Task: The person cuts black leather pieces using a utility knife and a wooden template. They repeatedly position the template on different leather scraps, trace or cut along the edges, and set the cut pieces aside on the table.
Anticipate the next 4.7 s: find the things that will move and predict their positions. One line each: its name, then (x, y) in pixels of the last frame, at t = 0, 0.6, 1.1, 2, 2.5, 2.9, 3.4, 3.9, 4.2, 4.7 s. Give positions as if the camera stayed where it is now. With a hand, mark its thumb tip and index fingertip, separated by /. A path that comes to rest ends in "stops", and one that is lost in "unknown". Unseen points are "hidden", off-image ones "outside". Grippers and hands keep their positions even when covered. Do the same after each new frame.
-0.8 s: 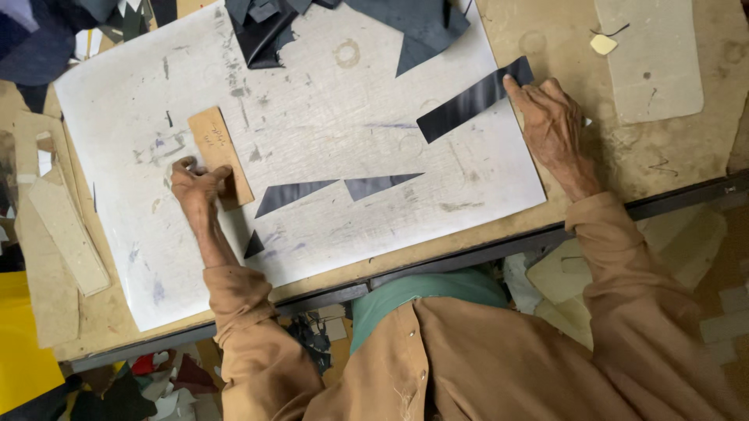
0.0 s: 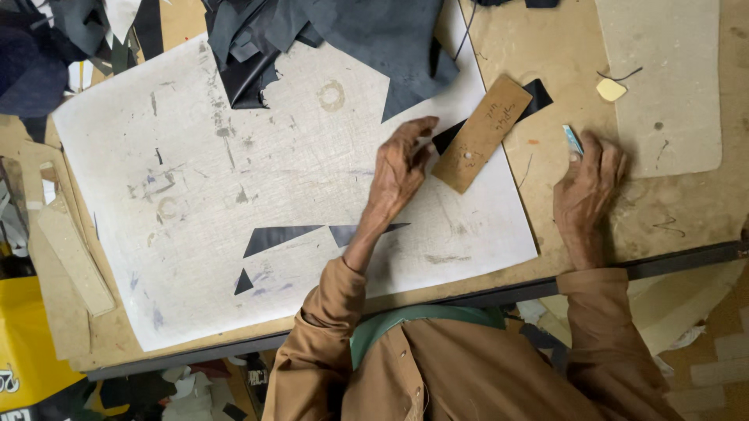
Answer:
teal utility knife: (575, 144) (583, 161) (583, 161) (583, 161) (583, 161) (583, 161) (583, 161) hidden hidden hidden
blue-grey leather piece: (396, 49) (307, 32) (580, 119) (592, 84) (592, 84) (592, 84) (592, 84) hidden hidden hidden
long pointed black leather scrap: (357, 233) (357, 233) (357, 233) (371, 224) (272, 219) (273, 268) (314, 366) hidden hidden hidden
wide triangular black leather scrap: (276, 237) (276, 237) (276, 237) (276, 237) (276, 237) (237, 296) hidden hidden hidden hidden
left hand: (422, 150)/(433, 121) (275, 33)/(264, 17) (427, 204)/(445, 190) (364, 232)/(365, 218) (276, 229)/(276, 226) (263, 289)/(265, 275) (322, 364)/(322, 341) (292, 250)/(280, 222) (273, 152)/(235, 120) (252, 88)/(204, 65)
right hand: (576, 158)/(582, 139) (597, 175)/(615, 160) (626, 125)/(616, 96) (424, 202)/(417, 175) (411, 213)/(409, 177) (413, 206)/(412, 174) (403, 208)/(392, 189) outside outside (377, 206)/(406, 150)

